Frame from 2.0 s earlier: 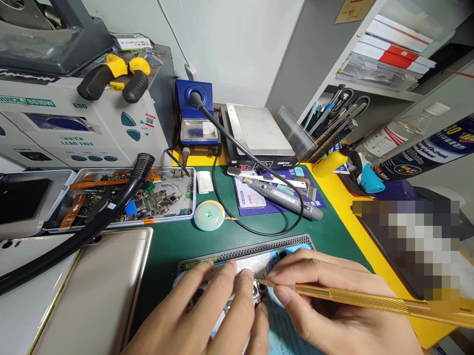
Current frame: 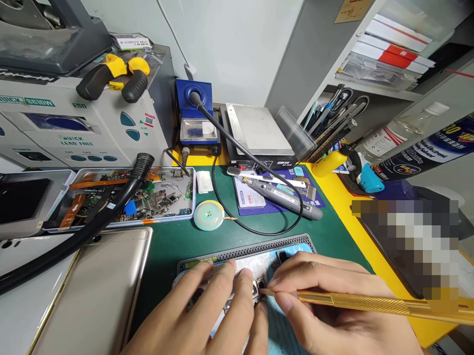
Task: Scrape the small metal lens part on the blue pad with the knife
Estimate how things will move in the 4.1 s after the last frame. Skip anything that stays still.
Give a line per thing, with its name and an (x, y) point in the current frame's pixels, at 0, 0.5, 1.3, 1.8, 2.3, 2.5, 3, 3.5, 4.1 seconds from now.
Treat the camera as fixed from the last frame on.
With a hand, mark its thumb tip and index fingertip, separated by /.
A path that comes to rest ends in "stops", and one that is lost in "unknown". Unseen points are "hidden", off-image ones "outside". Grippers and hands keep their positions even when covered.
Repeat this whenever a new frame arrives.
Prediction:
gold craft knife: (369, 304) (368, 302) outside outside (271, 247) stops
white and gray toothbrush: hidden hidden hidden hidden hidden hidden (362, 183) (310, 265) (303, 260)
left hand: (250, 305)/(258, 301) (250, 307)/(258, 307) outside/(284, 333) outside/(259, 311) unknown
right hand: (279, 294)/(271, 305) (277, 292)/(267, 302) (310, 228)/(306, 238) (331, 186)/(327, 176) (286, 195)/(283, 185) (287, 188)/(284, 178) (381, 213)/(360, 203) (363, 270)/(349, 259) (345, 259)/(335, 249)

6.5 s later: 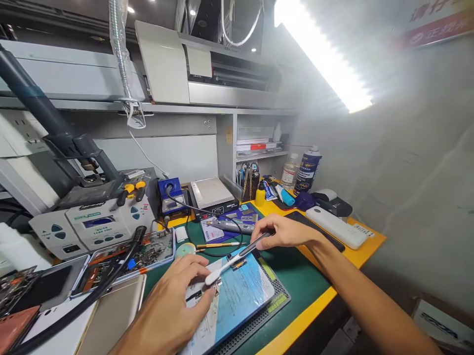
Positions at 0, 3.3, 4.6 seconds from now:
white and gray toothbrush: (237, 259) (387, 242) (267, 259)
right hand: (255, 248)/(253, 245) (384, 252)/(389, 256) (290, 269)/(289, 273)

